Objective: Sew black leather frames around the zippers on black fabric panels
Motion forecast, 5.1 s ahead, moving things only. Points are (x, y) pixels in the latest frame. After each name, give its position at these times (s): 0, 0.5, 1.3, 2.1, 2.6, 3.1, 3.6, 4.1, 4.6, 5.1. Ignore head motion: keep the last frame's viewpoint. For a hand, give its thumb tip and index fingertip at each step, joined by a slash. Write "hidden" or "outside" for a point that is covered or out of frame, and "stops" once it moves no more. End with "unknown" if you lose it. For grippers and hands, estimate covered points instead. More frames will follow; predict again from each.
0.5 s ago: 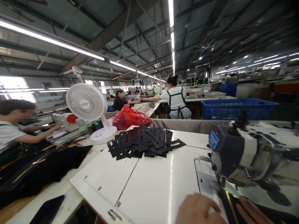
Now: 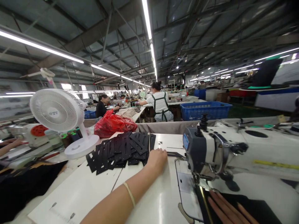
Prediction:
black leather zipper frame: (171, 154) (174, 202) outside outside outside (196, 223) outside outside outside outside
left hand: (166, 162)/(164, 157) (185, 215)/(185, 187) outside (205, 217)/(214, 214) (208, 222)/(215, 214) (208, 221)/(218, 212) (205, 216)/(215, 208) (211, 216)/(217, 212) (212, 220)/(215, 213) (210, 219)/(217, 214)

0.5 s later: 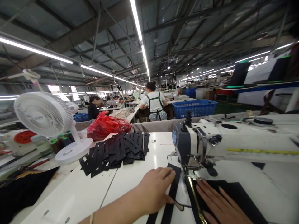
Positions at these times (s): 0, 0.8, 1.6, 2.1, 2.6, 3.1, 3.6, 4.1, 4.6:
black fabric panel with gold zipper: (224, 204) (233, 217) outside (243, 216) (246, 218) outside outside (243, 223) (244, 220)
black leather zipper frame: (167, 194) (171, 212) (207, 214) (203, 205) (202, 202) (213, 215) (211, 215) (212, 216) (211, 209)
left hand: (175, 204)/(175, 179) outside/(173, 221) (192, 202)/(200, 199) (195, 207)/(201, 199) (195, 206)/(203, 197) (193, 202)/(201, 194) (197, 201)/(202, 197) (198, 204)/(200, 198) (196, 204)/(202, 199)
right hand: (205, 212)/(193, 188) (204, 212)/(192, 185) (217, 218)/(197, 187) (203, 209)/(192, 181) (203, 209)/(194, 182) (214, 215)/(199, 187) (216, 217)/(195, 187) (210, 211)/(196, 185) (211, 215)/(200, 185)

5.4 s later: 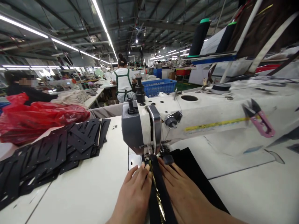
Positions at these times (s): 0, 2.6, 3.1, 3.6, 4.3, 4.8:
black fabric panel with gold zipper: (187, 184) (191, 197) (191, 183) (183, 171) (175, 170) (178, 173)
black leather zipper frame: (158, 192) (159, 204) (158, 190) (154, 176) (152, 176) (157, 179)
left hand: (151, 184)/(155, 174) (149, 190)/(156, 184) (148, 176)/(154, 171) (146, 171)/(150, 167) (143, 180)/(151, 173) (149, 178)/(154, 177)

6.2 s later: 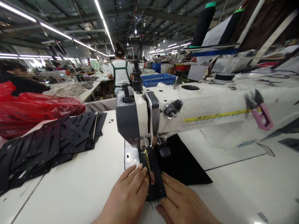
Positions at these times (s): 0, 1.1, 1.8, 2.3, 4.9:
black fabric panel with gold zipper: (178, 163) (173, 151) (174, 146) (174, 144) hidden
black leather zipper frame: (150, 167) (146, 156) (146, 153) (145, 153) hidden
left hand: (148, 184)/(153, 180) (144, 172)/(149, 169) (142, 164)/(147, 161) (142, 162)/(147, 161) unknown
right hand: (159, 197)/(148, 185) (156, 177)/(144, 175) (154, 160)/(148, 158) (151, 155)/(147, 159) unknown

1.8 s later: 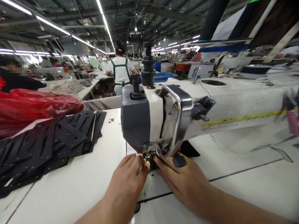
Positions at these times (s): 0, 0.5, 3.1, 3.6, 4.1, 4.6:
black fabric panel with gold zipper: (185, 151) (184, 148) hidden (202, 203) (197, 210) (195, 206)
black leather zipper frame: (151, 159) (150, 159) hidden (170, 159) (168, 162) (178, 155)
right hand: (163, 168)/(155, 165) (158, 162)/(153, 166) unknown

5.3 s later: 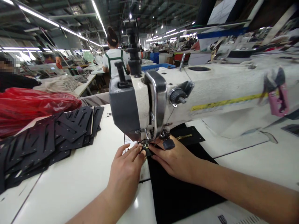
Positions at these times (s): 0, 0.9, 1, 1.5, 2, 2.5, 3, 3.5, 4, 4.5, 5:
black fabric panel with gold zipper: (185, 180) (181, 178) (181, 178) (180, 177) (180, 178) (179, 175) (172, 193) (165, 222) (178, 221) (178, 221) (190, 201)
black leather zipper frame: (173, 141) (172, 140) (171, 140) (172, 139) (172, 138) (171, 138) (174, 173) (177, 182) (173, 180) (167, 176) (157, 166)
left hand: (143, 157)/(149, 155) (144, 151)/(145, 155) (145, 151)/(145, 155) (143, 152)/(144, 154) (144, 150)/(145, 152) (142, 150)/(144, 152) (136, 186)/(144, 182) (154, 210)/(164, 188) (149, 166)/(154, 162) (149, 168)/(152, 166) (144, 170)/(153, 169)
right hand: (154, 154)/(151, 154) (153, 152)/(150, 151) (153, 152)/(150, 150) (152, 152)/(149, 151) (151, 151)/(149, 152) (151, 151)/(147, 150) (189, 200)/(176, 171) (221, 222)/(196, 203) (203, 216)/(186, 201) (194, 212)/(178, 198) outside/(134, 212)

